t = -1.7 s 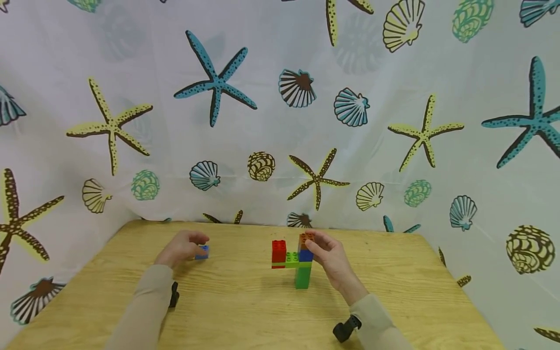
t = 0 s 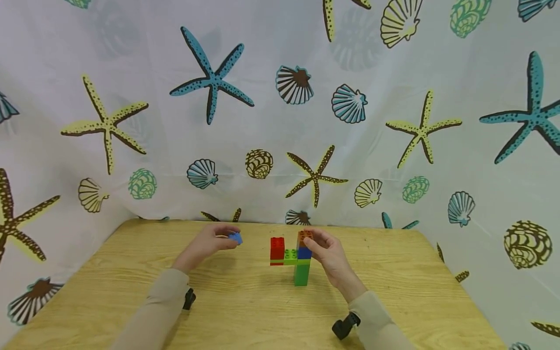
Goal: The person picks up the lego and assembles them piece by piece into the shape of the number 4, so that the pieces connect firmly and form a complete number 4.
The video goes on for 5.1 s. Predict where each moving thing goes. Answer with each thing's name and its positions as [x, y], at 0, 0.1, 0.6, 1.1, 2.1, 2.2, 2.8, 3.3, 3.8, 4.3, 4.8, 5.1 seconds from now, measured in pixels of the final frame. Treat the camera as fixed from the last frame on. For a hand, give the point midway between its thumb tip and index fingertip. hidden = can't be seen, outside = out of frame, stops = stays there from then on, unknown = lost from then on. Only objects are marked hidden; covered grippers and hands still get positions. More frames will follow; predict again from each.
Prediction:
small light blue lego brick: [236, 238] [237, 239] [248, 236] [258, 232] [275, 236] [276, 236] [277, 240] [277, 242] [278, 241] [278, 242] [275, 235] [274, 228]
left hand: [230, 230] [230, 230] [241, 229] [251, 225] [267, 228] [267, 229] [268, 235] [267, 235] [267, 236] [267, 241] [263, 237] [260, 232]

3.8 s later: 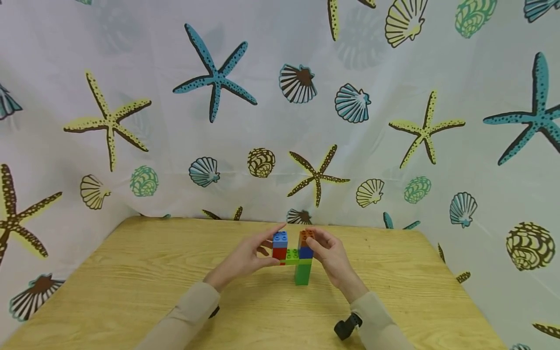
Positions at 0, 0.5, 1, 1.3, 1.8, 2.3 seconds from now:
small light blue lego brick: [280, 240] [280, 241] [277, 234] [276, 227] [271, 234] [271, 241]
left hand: [268, 235] [269, 240] [265, 236] [262, 231] [258, 235] [257, 242]
right hand: [290, 227] [290, 228] [289, 232] [289, 234] [283, 239] [282, 244]

